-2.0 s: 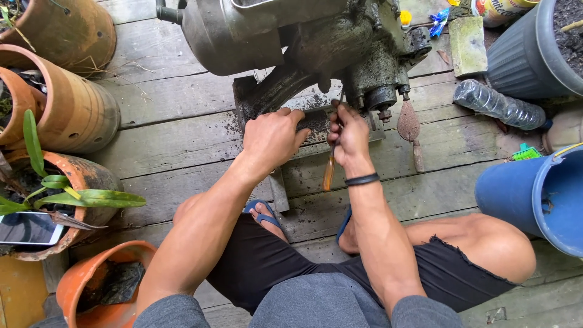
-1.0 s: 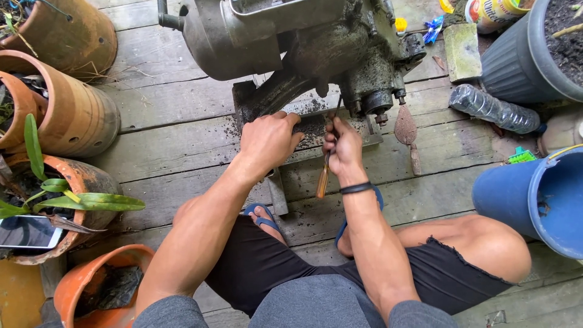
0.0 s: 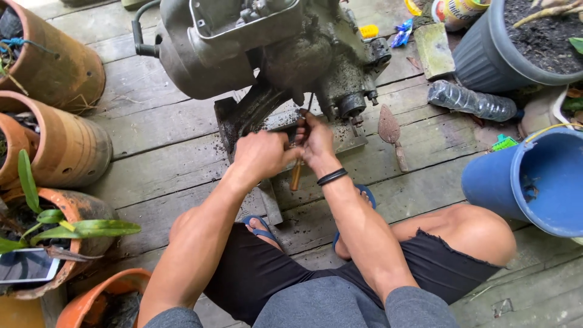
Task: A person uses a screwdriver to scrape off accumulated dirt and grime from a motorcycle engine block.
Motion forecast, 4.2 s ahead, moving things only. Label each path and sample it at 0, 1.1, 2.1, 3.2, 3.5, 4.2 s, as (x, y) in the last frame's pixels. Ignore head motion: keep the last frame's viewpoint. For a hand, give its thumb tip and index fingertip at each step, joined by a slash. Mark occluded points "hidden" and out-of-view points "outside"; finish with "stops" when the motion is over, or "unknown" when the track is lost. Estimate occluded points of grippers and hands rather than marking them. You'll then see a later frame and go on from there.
screwdriver with orange handle: (302, 141) (438, 84) (441, 64) (435, 70) (425, 74) (417, 64)
left hand: (298, 151)/(282, 154) (272, 125)/(270, 120) (330, 104)/(327, 97) (321, 114)/(319, 106) (327, 117)/(328, 110) (316, 126)/(317, 116)
right hand: (311, 113)/(304, 110) (428, 80)/(424, 77) (425, 60)/(422, 62) (418, 69)/(414, 67) (414, 70)/(412, 73) (400, 63)/(403, 66)

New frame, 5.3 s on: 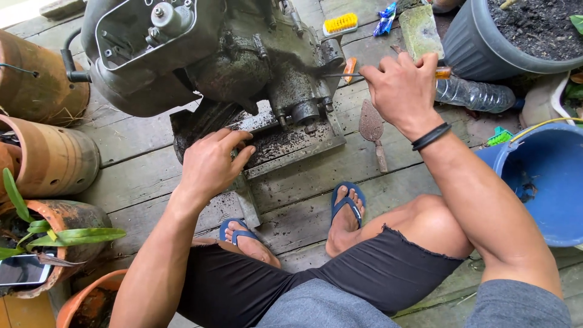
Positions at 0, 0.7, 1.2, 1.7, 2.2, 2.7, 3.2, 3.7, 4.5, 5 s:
screwdriver with orange handle: (384, 74) (388, 85) (385, 87) (386, 84) (383, 75) (382, 69) (330, 13) outside (348, 33) (336, 45)
left hand: (250, 149)/(246, 136) (242, 151)/(240, 139) (245, 151)/(243, 140) (242, 152)/(238, 151) (235, 152)/(235, 141) (231, 153)/(231, 139) (224, 152)/(218, 139) (224, 152)/(220, 140) (225, 155)/(222, 143) (230, 154)/(227, 140)
right hand: (373, 71)/(371, 73) (379, 80)/(380, 85) (372, 81)/(373, 84) (376, 77)/(379, 83) (376, 75)/(373, 72) (374, 74)/(366, 66) (313, 10)/(302, 10) outside (336, 33)/(327, 32) (326, 45)/(315, 42)

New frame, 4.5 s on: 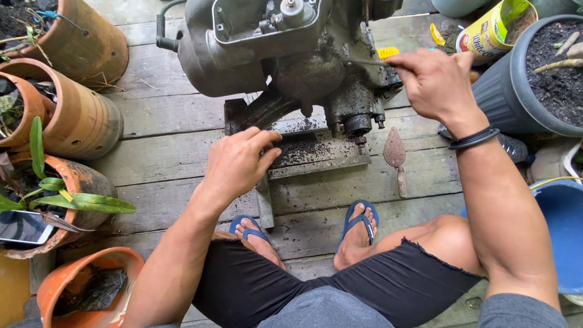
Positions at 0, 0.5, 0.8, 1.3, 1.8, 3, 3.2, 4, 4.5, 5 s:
screwdriver with orange handle: (410, 68) (400, 76) (399, 76) (376, 113) (380, 116) (370, 123) (368, 121) (362, 123) (370, 121) (383, 112)
left hand: (276, 150)/(275, 137) (280, 149)/(279, 136) (281, 148)/(279, 135) (282, 149)/(279, 133) (282, 148)/(279, 132) (287, 153)/(287, 136) (288, 152)/(287, 135) (288, 150)/(285, 133) stops
right hand: (400, 66)/(391, 63) (391, 73)/(381, 69) (390, 74)/(380, 68) (372, 108)/(369, 93) (375, 107)/(372, 95) (366, 113)/(352, 85) (365, 112)/(356, 85) (357, 112)/(348, 89) (365, 110)/(358, 85) (373, 101)/(360, 80)

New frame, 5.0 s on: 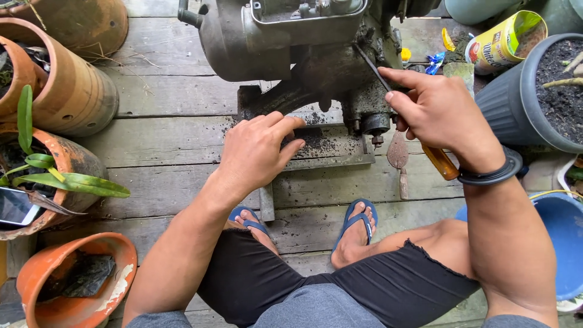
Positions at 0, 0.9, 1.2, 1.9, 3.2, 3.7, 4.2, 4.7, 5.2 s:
screwdriver with orange handle: (403, 109) (374, 125) (376, 124) (369, 122) (358, 136) (353, 141) (336, 141) (331, 136) (333, 137)
left hand: (299, 139)/(298, 123) (297, 143)/(298, 125) (291, 141)/(297, 125) (287, 139)/(293, 123) (290, 147)/(295, 127) (299, 150)/(300, 128) (298, 151)/(297, 130) stops
right hand: (395, 98)/(381, 75) (359, 102)/(343, 81) (364, 96)/(348, 70) (352, 97)/(335, 73) (350, 119)/(342, 90) (348, 123)/(339, 97) (328, 126)/(321, 104) (331, 119)/(323, 95) (330, 126)/(325, 106)

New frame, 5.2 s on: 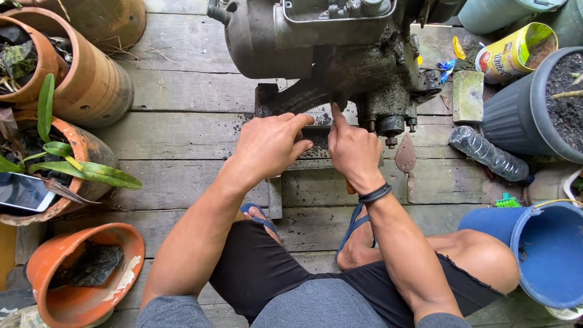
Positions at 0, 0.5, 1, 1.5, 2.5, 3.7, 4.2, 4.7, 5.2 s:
screwdriver with orange handle: (342, 138) (356, 138) (386, 116) (390, 118) (345, 143) (340, 139) (339, 140) (339, 138) (332, 136)
right hand: (339, 127)/(335, 107) (346, 128)/(337, 110) (374, 113)/(359, 105) (378, 115)/(365, 106) (345, 122)/(342, 108) (337, 125)/(334, 109) (335, 122)/(331, 105) (336, 121)/(333, 106) (328, 124)/(331, 106)

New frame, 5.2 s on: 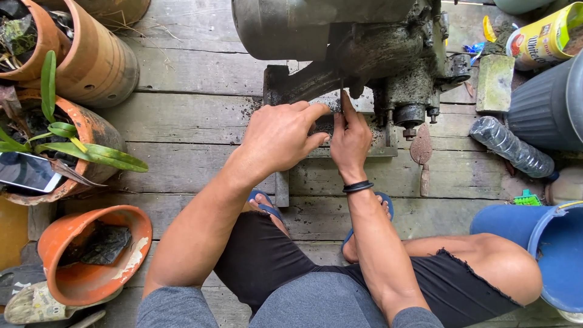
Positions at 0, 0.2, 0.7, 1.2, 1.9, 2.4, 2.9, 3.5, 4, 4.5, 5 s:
screwdriver with orange handle: (344, 126) (343, 128) (352, 137) (353, 133) (349, 136) (339, 124) (334, 121) (327, 115) (325, 119) (332, 122) (330, 131)
left hand: (321, 137)/(321, 113) (322, 138)/(321, 112) (319, 137)/(317, 113) (318, 136)/(317, 113) (302, 122)/(303, 98) (248, 117)/(248, 111) (242, 117)/(243, 109) (246, 117)/(248, 107) stops
right hand: (341, 113)/(344, 93) (339, 116)/(343, 95) (355, 121)/(354, 98) (353, 116)/(349, 109) (349, 120)/(345, 101) (336, 123)/(329, 106) (324, 116)/(308, 102) (319, 114)/(302, 109) (316, 116)/(300, 111) (322, 116)/(305, 113) (327, 129)/(313, 118)

